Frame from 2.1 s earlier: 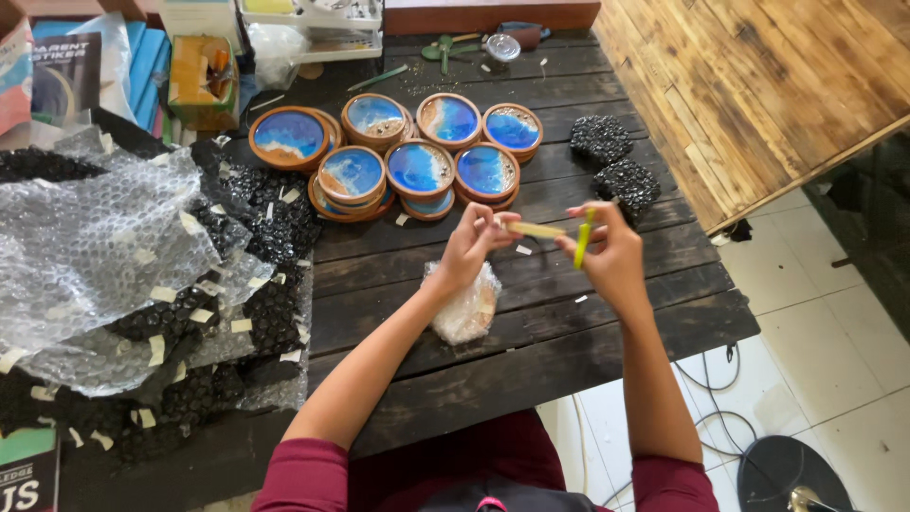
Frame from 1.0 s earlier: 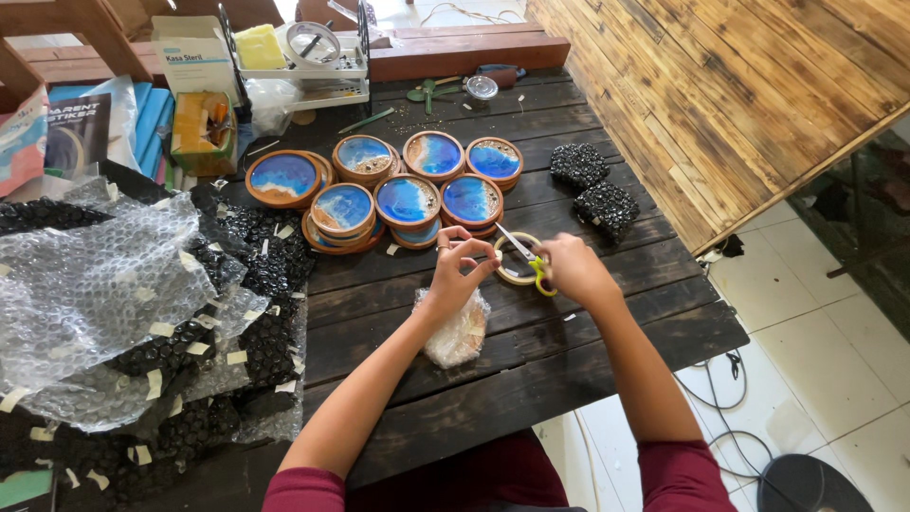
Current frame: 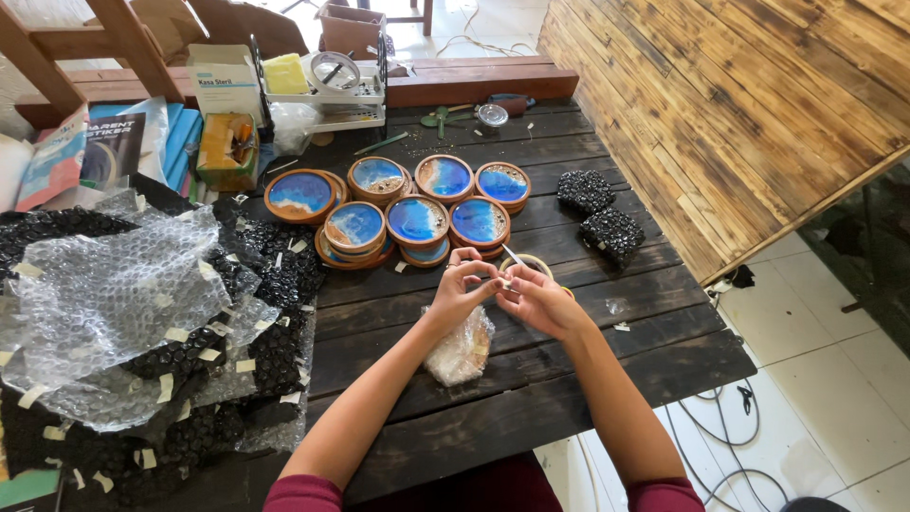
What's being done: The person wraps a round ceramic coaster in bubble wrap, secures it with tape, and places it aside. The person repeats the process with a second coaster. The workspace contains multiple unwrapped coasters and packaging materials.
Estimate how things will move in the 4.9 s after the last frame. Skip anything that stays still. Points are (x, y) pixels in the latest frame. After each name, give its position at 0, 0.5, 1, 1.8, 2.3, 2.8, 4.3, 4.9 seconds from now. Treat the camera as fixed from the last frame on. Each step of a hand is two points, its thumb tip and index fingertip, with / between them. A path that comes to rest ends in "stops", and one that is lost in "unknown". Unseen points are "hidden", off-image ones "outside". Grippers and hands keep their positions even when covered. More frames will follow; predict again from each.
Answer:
left hand: (503, 282)/(497, 275) (502, 280)/(496, 275) (489, 269)/(497, 272) (449, 363)/(452, 347) (445, 359)/(434, 315) (452, 350)/(461, 318) (432, 292)/(420, 278) (450, 316)/(452, 305)
right hand: (512, 282)/(509, 277) (513, 279)/(511, 278) (493, 369)/(476, 375) (493, 358)/(480, 356) (471, 392)/(470, 397) (461, 403)/(460, 400) (482, 304)/(481, 306) (486, 304)/(486, 306)

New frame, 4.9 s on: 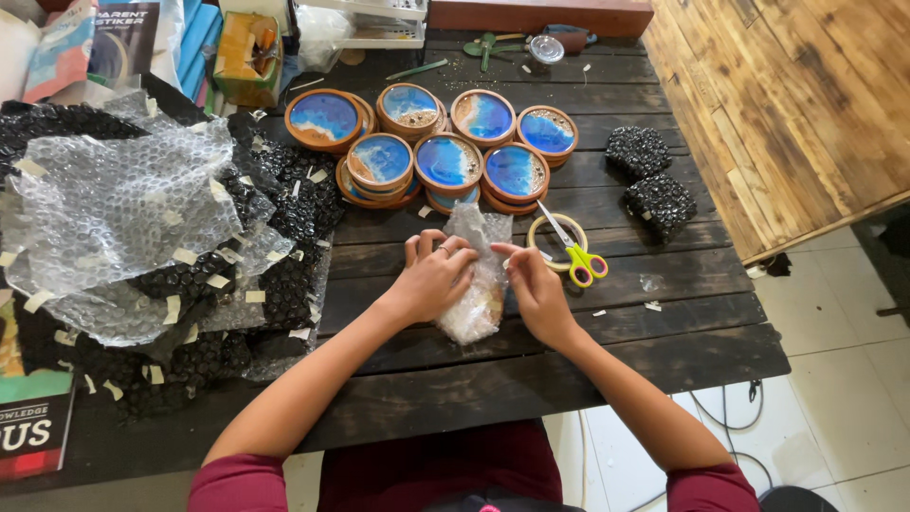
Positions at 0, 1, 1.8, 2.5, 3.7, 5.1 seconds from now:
bubble-wrapped coaster: (472, 292) (462, 296) (460, 302) (464, 293) (448, 280) (446, 279)
left hand: (469, 273)/(473, 261) (456, 261)/(437, 209) (452, 290)/(466, 255) (463, 336)/(465, 267) (452, 321)/(447, 290) (455, 322)/(442, 295)
right hand: (511, 267)/(511, 268) (478, 290)/(477, 290) (483, 299)/(485, 303) (494, 277)/(494, 284) (461, 287)/(464, 282) (466, 285)/(450, 287)

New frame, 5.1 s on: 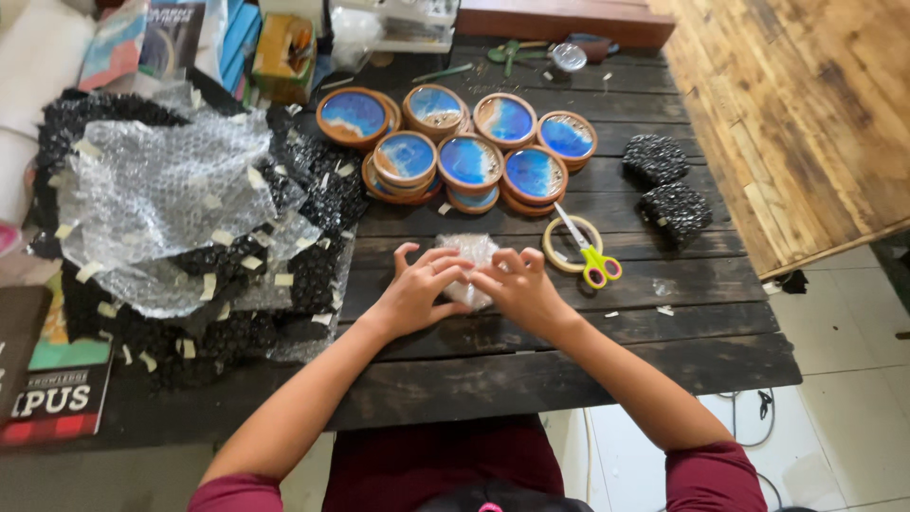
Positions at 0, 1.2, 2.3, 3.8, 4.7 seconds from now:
bubble-wrapped coaster: (466, 270) (473, 268) (612, 171) (626, 177) (629, 184)
left hand: (472, 313)/(461, 286) (466, 304)/(473, 276) (420, 245)/(447, 241) (436, 259)/(456, 255) (217, 275)/(208, 262)
right hand: (485, 277)/(469, 279) (459, 376)/(468, 319) (630, 187)/(646, 182) (650, 178)/(650, 191) (203, 244)/(201, 221)

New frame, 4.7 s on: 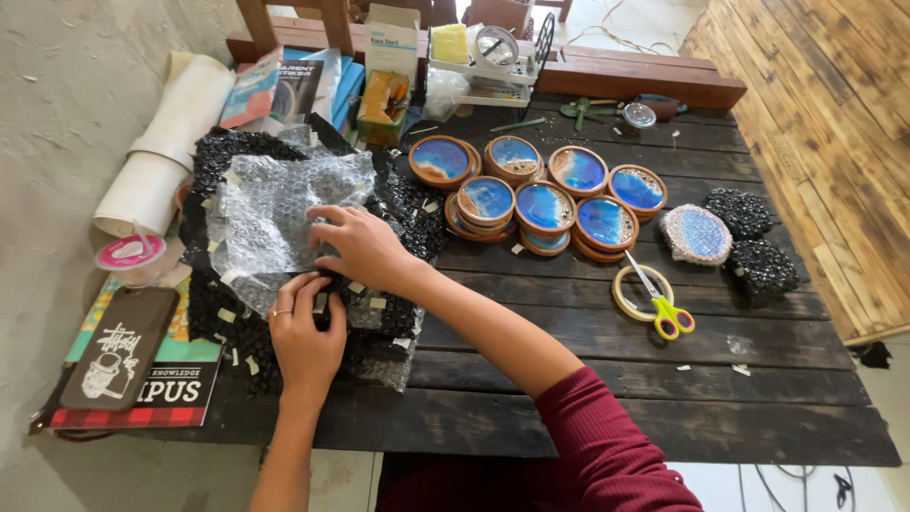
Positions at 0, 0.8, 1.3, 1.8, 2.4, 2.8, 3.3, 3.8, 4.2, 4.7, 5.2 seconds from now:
clear bubble wrap sheet: (289, 209) (415, 127) (657, 187) (548, 336) (537, 333) (529, 333) (538, 339) (545, 336) (540, 344) (542, 343) (537, 337)
left hand: (332, 292)/(327, 279) (361, 279)/(333, 264) (364, 265)/(328, 256) (498, 315)/(511, 300) (551, 357)/(532, 299) (547, 354)/(525, 296) (565, 307)/(578, 290) (570, 289)/(568, 285) (561, 285)/(556, 279) (566, 285)/(562, 279) (532, 253)/(542, 238)
right hand: (316, 263)/(318, 243) (482, 156)/(489, 156) (675, 213)/(685, 197) (584, 377)/(575, 370) (601, 308)/(600, 292) (588, 306)/(595, 305) (593, 295)/(591, 290) (585, 289)/(590, 288) (583, 295)/(587, 293) (587, 290)/(590, 286) (586, 289)/(591, 275)

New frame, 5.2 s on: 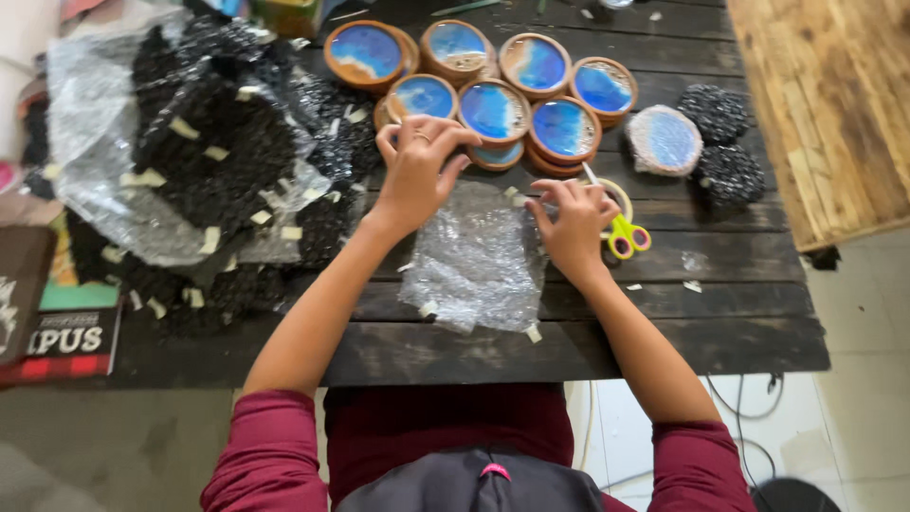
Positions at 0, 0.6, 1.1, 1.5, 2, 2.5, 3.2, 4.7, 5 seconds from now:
clear bubble wrap sheet: (475, 257) (480, 250) (480, 245) (486, 241) (486, 241) (486, 241) (486, 241) (457, 242) (458, 241)
round blue coaster with brown base: (422, 100) (422, 100) (422, 100) (422, 100) (429, 104) (492, 212) (485, 235) (476, 235) (477, 236)
left hand: (466, 162)/(476, 142) (457, 230)/(462, 215) (430, 191)/(425, 183) (424, 136)/(424, 121) (431, 142)/(425, 126) (470, 209)/(459, 201) (459, 226)/(454, 220) (392, 258)/(400, 245) (417, 264)/(417, 238)
right hand: (531, 202)/(536, 186) (481, 228)/(470, 198) (482, 228)/(472, 194) (525, 199)/(520, 159) (550, 186)/(555, 159) (523, 208)/(519, 182) (512, 224)/(513, 207) (486, 253)/(479, 251) (488, 253)/(478, 252)

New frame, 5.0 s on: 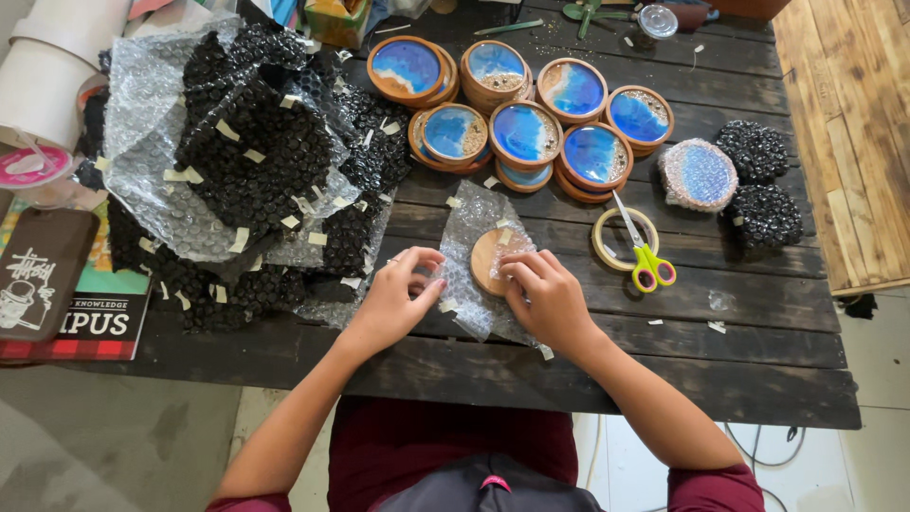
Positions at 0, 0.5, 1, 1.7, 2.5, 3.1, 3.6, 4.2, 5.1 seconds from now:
clear bubble wrap sheet: (483, 266) (501, 260) (515, 266) (518, 265) (517, 270) (513, 273) (507, 268) (499, 281) (497, 280)
left hand: (440, 284)/(442, 257) (471, 278)/(493, 242) (513, 252)/(519, 240) (519, 258)/(520, 231) (511, 263)/(524, 215) (497, 279)/(508, 262) (463, 246)/(459, 209) (471, 254)/(463, 218) (467, 245)/(464, 242)
right hand: (512, 280)/(502, 277) (524, 282)/(503, 272) (544, 281)/(522, 272) (529, 255)/(532, 246) (508, 270)/(529, 238) (514, 265)/(531, 242) (524, 249)/(535, 237) (527, 252)/(542, 256) (525, 247)/(524, 248)

